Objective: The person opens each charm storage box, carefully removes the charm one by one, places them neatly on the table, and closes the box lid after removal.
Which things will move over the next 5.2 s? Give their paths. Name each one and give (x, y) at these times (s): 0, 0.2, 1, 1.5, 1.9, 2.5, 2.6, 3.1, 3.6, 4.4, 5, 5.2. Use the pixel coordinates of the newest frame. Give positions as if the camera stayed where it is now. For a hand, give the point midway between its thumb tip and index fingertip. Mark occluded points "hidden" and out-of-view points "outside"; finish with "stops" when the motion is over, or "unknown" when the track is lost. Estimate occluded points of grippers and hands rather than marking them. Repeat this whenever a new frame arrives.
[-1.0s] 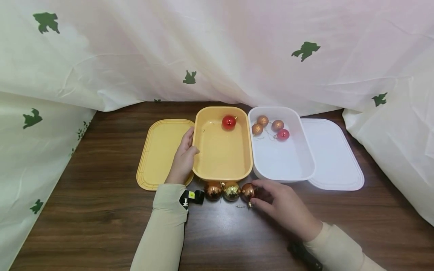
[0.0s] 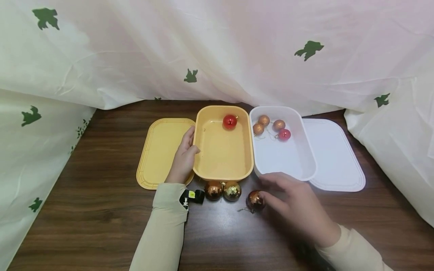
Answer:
large red bauble: (230, 121) (230, 121) (230, 121) (230, 121) (230, 121) (230, 121) (230, 121) (224, 121) (222, 124) (218, 115) (217, 131) (222, 136)
right hand: (264, 188) (262, 181) (251, 156) (231, 129) (222, 118) (220, 111) (221, 111) (225, 119) (224, 125) (219, 112) (218, 129) (223, 134)

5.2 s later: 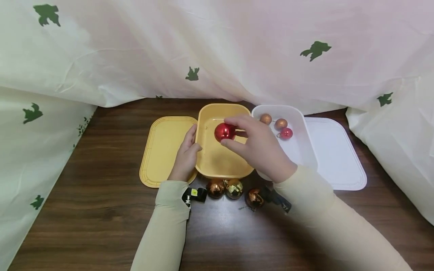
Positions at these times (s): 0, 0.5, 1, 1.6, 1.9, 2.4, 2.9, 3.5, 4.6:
large red bauble: (224, 132) (241, 147) (263, 167) (274, 188) (276, 191) (267, 192) (255, 190) (252, 189) (260, 188)
right hand: (225, 132) (245, 149) (266, 169) (279, 192) (280, 196) (274, 195) (265, 194) (262, 195) (300, 171)

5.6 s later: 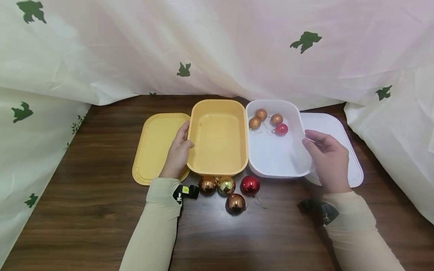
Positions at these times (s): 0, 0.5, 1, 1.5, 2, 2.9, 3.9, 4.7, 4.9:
left hand: (192, 132) (191, 133) (191, 132) (191, 131) (191, 131) (187, 131) (188, 128) (192, 122) (202, 117)

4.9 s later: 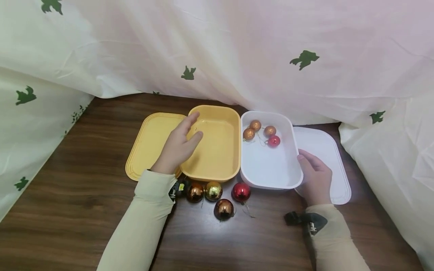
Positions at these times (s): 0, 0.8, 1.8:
left hand: (203, 119) (234, 115) (282, 119)

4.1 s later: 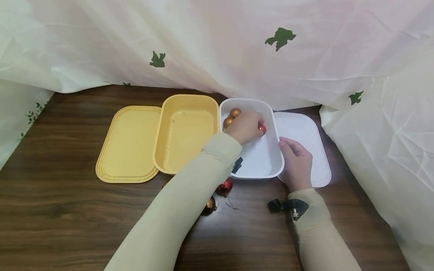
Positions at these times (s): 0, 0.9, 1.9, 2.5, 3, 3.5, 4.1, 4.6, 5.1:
small red bauble: (261, 129) (283, 138) (270, 187) (257, 195) (251, 194) (248, 194) stops
left hand: (269, 127) (289, 137) (276, 190) (264, 197) (259, 196) (255, 197) (252, 200) (259, 194) (262, 182)

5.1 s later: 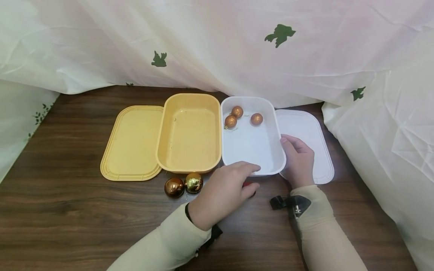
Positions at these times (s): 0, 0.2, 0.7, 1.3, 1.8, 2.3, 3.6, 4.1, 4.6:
left hand: (264, 178) (264, 171) (267, 155) (272, 136) (277, 123) (283, 114) (273, 107) (269, 113) (267, 118)

